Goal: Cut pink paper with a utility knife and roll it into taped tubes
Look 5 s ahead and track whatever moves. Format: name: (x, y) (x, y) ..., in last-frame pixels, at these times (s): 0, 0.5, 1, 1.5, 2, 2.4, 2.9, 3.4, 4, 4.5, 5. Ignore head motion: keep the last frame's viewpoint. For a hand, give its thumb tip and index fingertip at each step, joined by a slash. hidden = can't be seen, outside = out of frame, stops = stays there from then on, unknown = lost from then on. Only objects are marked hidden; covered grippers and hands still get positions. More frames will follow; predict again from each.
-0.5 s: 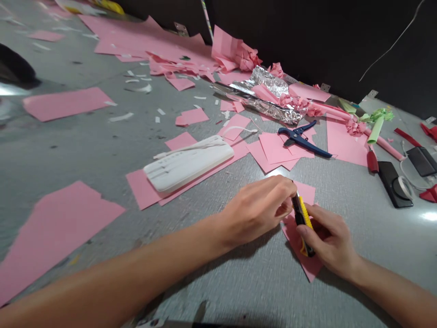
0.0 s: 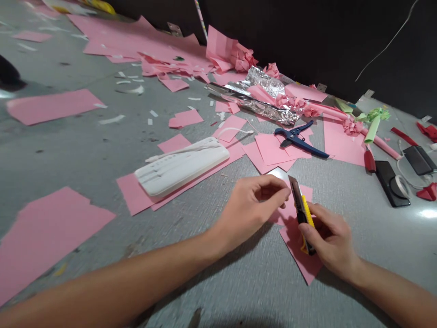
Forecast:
yellow utility knife: (302, 215) (301, 214) (301, 214) (303, 212) hidden hidden (434, 231) outside hidden hidden hidden
dark blue cutting pliers: (296, 138) (296, 138) (296, 138) (296, 138) (296, 138) (296, 138) (296, 138) (299, 141) (333, 141) (347, 146) (347, 146)
stack of pink paper squares: (293, 226) (293, 226) (293, 226) (293, 226) (293, 226) (297, 206) (290, 202) (286, 208) (276, 172) (288, 150) (290, 153)
left hand: (289, 191)/(291, 199) (291, 191)/(292, 200) (291, 191)/(293, 199) (291, 191)/(291, 197) (289, 182)/(276, 196) (293, 214)/(295, 190) (280, 197)/(291, 187) (276, 217)/(285, 171) (274, 164)/(265, 163) (283, 145)/(280, 135) (292, 144)/(288, 138)
right hand: (299, 224)/(291, 210) (297, 224)/(289, 208) (297, 223)/(289, 209) (297, 223)/(289, 205) (336, 196)/(329, 181) (338, 177)/(331, 168) (330, 182)/(325, 173) (306, 158)/(304, 150) (342, 153)/(337, 150) (331, 161)/(323, 154) (299, 178)/(291, 173)

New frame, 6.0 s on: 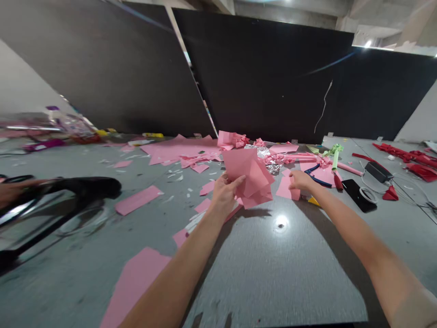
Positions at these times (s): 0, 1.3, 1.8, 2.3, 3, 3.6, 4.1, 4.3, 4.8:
stack of pink paper squares: (249, 178) (274, 182) (273, 195) (275, 192) (274, 193) (273, 193) stops
left hand: (248, 176)/(242, 168) (272, 193)/(263, 179) (270, 193)/(265, 181) (268, 192)/(266, 179) (269, 193)/(264, 179) (269, 196)/(264, 180) unknown
right hand: (285, 181)/(286, 175) (277, 192)/(280, 182) (277, 196)/(278, 189) (283, 195)/(280, 187) (283, 193)/(285, 182) (282, 195)/(284, 181) (279, 195)/(280, 186) (280, 193)/(277, 189) (282, 195)/(281, 186)

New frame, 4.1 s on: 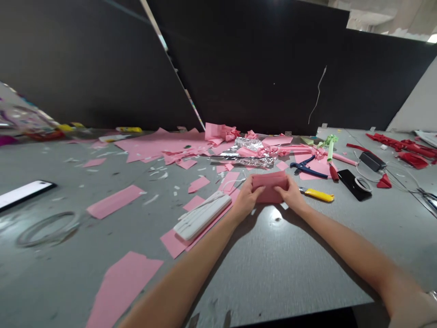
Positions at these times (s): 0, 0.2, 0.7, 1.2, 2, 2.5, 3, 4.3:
stack of pink paper squares: (270, 188) (270, 187) (270, 189) (272, 188) (291, 199) (286, 199) (291, 203) (281, 197)
pink paper square: hidden hidden hidden hidden (307, 192) (325, 183) (310, 224) (310, 224)
right hand: (274, 188)/(275, 178) (276, 186)/(273, 182) (278, 188)/(277, 178) (277, 187)/(284, 182) (303, 194)/(302, 197) (323, 185)/(319, 187) (297, 204)/(298, 203) (303, 206)/(301, 201)

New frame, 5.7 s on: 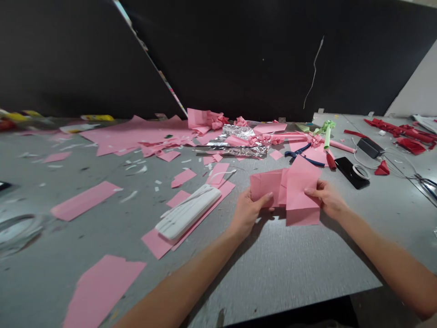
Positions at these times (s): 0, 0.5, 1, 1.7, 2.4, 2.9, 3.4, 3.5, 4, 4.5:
stack of pink paper squares: (281, 188) (283, 188) (285, 188) (284, 189) (284, 190) (284, 191) (287, 191) (289, 191) (268, 178) (274, 185)
pink paper square: (302, 215) (302, 215) (302, 215) (302, 215) (302, 215) (302, 215) (302, 215) (302, 215) (295, 218) (298, 203)
left hand: (276, 193)/(271, 189) (276, 192)/(272, 191) (273, 189)/(271, 190) (272, 189)/(271, 193) (270, 189)/(271, 195) (272, 189)/(275, 196) (278, 195)/(278, 196) (285, 200)/(281, 199) (269, 187)/(268, 186) (273, 193)/(270, 190)
right hand: (302, 190)/(303, 185) (300, 190)/(301, 188) (305, 187)/(304, 183) (304, 187)/(303, 183) (301, 189)/(301, 186) (299, 192)/(298, 191) (298, 191)/(298, 188) (297, 192)/(297, 190) (287, 211)/(286, 205) (299, 190)/(295, 188)

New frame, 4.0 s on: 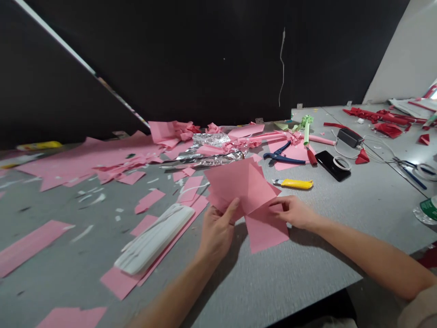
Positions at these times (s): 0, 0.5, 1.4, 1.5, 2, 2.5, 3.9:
stack of pink paper squares: (240, 187) (250, 192) (267, 210) (266, 206) (266, 204) (262, 204) (264, 214)
pink paper square: (267, 228) (271, 211) hidden hidden hidden hidden hidden
left hand: (242, 197)/(244, 194) (248, 202)/(247, 198) (258, 213)/(253, 198) (256, 213)/(254, 198) (254, 209)/(251, 196) (248, 205)/(244, 195) (252, 203)/(245, 200)
right hand: (267, 217)/(266, 211) (278, 193)/(275, 191) (271, 210)/(275, 178) (272, 210)/(272, 183) (273, 204)/(272, 192) (272, 205)/(268, 192) (261, 217)/(267, 218)

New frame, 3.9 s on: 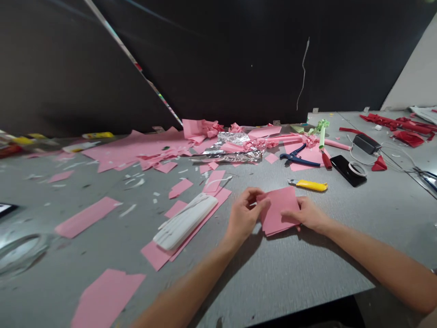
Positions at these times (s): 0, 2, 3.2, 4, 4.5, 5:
stack of pink paper squares: (280, 210) (274, 196) (272, 194) (270, 190) stops
right hand: (277, 213)/(282, 215) (289, 195)/(291, 202) (286, 199)/(287, 203) (299, 189)/(300, 193) (294, 192)/(295, 195) (303, 182)/(304, 191)

